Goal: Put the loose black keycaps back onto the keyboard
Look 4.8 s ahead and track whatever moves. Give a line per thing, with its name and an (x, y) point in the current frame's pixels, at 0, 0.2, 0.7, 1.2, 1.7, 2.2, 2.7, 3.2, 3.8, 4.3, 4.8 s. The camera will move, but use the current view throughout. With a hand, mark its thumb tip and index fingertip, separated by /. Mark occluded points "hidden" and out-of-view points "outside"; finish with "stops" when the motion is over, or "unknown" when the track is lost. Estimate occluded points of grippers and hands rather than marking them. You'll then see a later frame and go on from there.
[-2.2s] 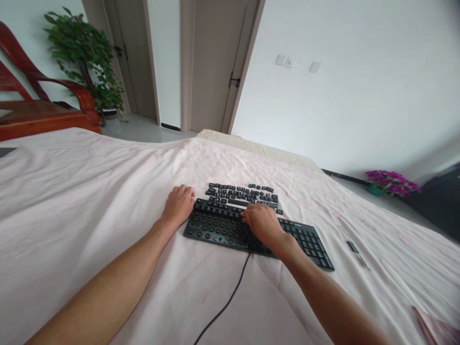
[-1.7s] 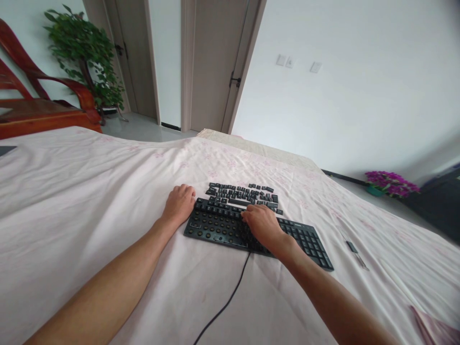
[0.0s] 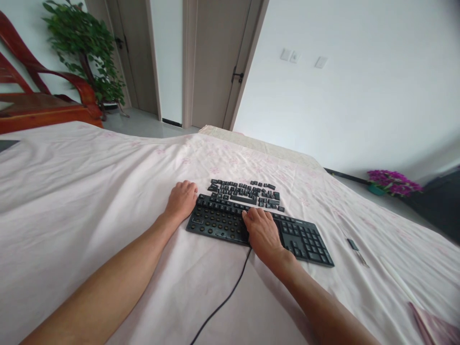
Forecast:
small black keycap: (252, 182) (252, 182) (252, 182) (253, 182) (250, 181) (255, 186) (256, 193) (260, 206) (252, 215) stops
right hand: (250, 223)/(242, 215) (258, 217)/(244, 215) (266, 185)/(263, 184) (254, 181)/(252, 182) (252, 181)/(249, 183) (257, 187)/(253, 183) (261, 196)/(256, 192) (262, 208)/(260, 205) (253, 217)/(251, 217) (253, 216)/(248, 218) (264, 222)/(248, 221)

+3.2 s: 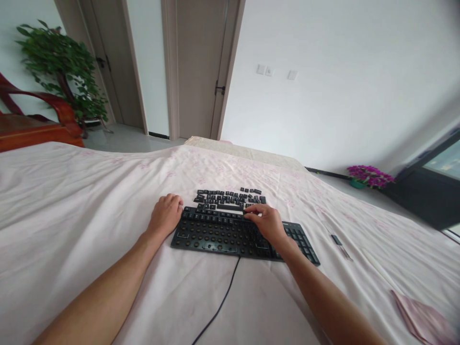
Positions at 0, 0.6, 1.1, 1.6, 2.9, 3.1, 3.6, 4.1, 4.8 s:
small black keycap: (245, 212) (239, 222) stops
right hand: (246, 214)/(244, 211) (238, 224)/(237, 224) (238, 223)/(234, 226) (249, 228)/(233, 228) (244, 187)/(243, 188) (244, 189)/(242, 189) (260, 181)/(253, 180) (244, 188)/(240, 186) (247, 187)/(242, 183)

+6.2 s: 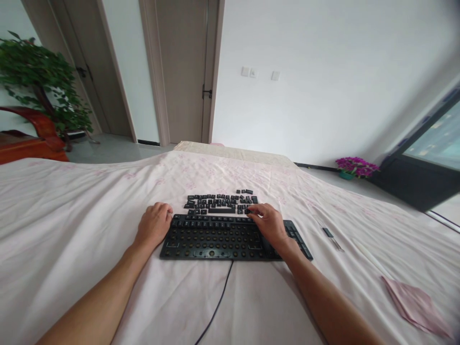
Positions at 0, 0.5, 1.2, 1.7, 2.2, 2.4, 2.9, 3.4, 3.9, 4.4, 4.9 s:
small black keycap: (247, 211) (242, 220) (233, 225) (233, 224) (233, 224) (233, 224) (233, 224) (233, 224) (233, 224) hidden hidden
small black keycap: (239, 192) (239, 192) (239, 192) (239, 192) (239, 192) (239, 192) (239, 192) (237, 190) (236, 190) (228, 187) (232, 198)
right hand: (251, 213)/(248, 210) (243, 221)/(240, 221) (235, 226)/(231, 227) (241, 226)/(230, 228) (255, 206)/(243, 204) (255, 194)/(249, 193) (241, 188)/(239, 190) (239, 190)/(237, 191) (239, 192)/(237, 196) (228, 188)/(226, 185) (232, 201)/(232, 196)

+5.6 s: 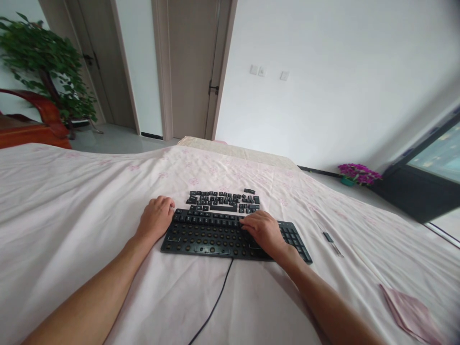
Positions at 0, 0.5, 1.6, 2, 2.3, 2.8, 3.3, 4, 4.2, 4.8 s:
right hand: (243, 226)/(240, 224) (241, 225)/(239, 226) (244, 227)/(236, 228) (254, 224)/(238, 222) (261, 202)/(254, 199) (253, 188)/(249, 188) (246, 190)/(246, 190) (245, 191)/(243, 193) (241, 188)/(238, 188) (244, 191)/(240, 186)

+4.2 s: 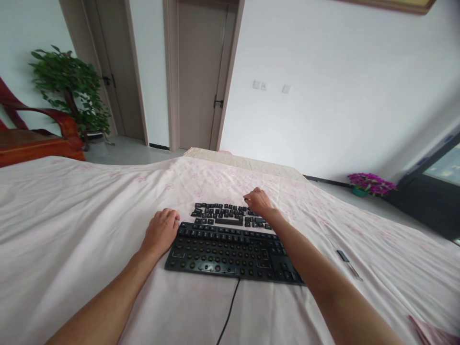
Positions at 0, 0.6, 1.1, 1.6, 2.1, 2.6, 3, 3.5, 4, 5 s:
small black keycap: (247, 199) (248, 204) (252, 223) (257, 243) (252, 242) stops
right hand: (246, 200)/(243, 201) (249, 206)/(245, 200) (255, 225)/(250, 220) (257, 244)/(254, 241) (255, 245)/(250, 245) (256, 243)/(250, 243) (256, 245)/(249, 244) (255, 244)/(248, 244) (256, 242)/(250, 243) (259, 244)/(248, 244)

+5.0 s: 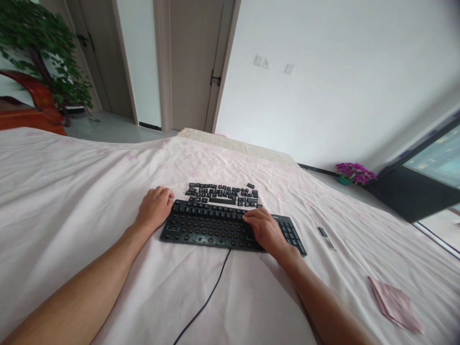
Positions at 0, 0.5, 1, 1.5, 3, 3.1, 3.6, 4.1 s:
wide black keycap: (251, 186) (251, 186) (251, 186) (251, 185) (260, 201) (260, 206) (257, 219) (254, 218)
right hand: (251, 220)/(240, 220) (265, 217)/(248, 213) (262, 190)/(260, 190) (252, 185)/(250, 184) (258, 203)/(256, 200) (258, 210)/(256, 205) (257, 220)/(252, 218) (256, 219)/(250, 218)

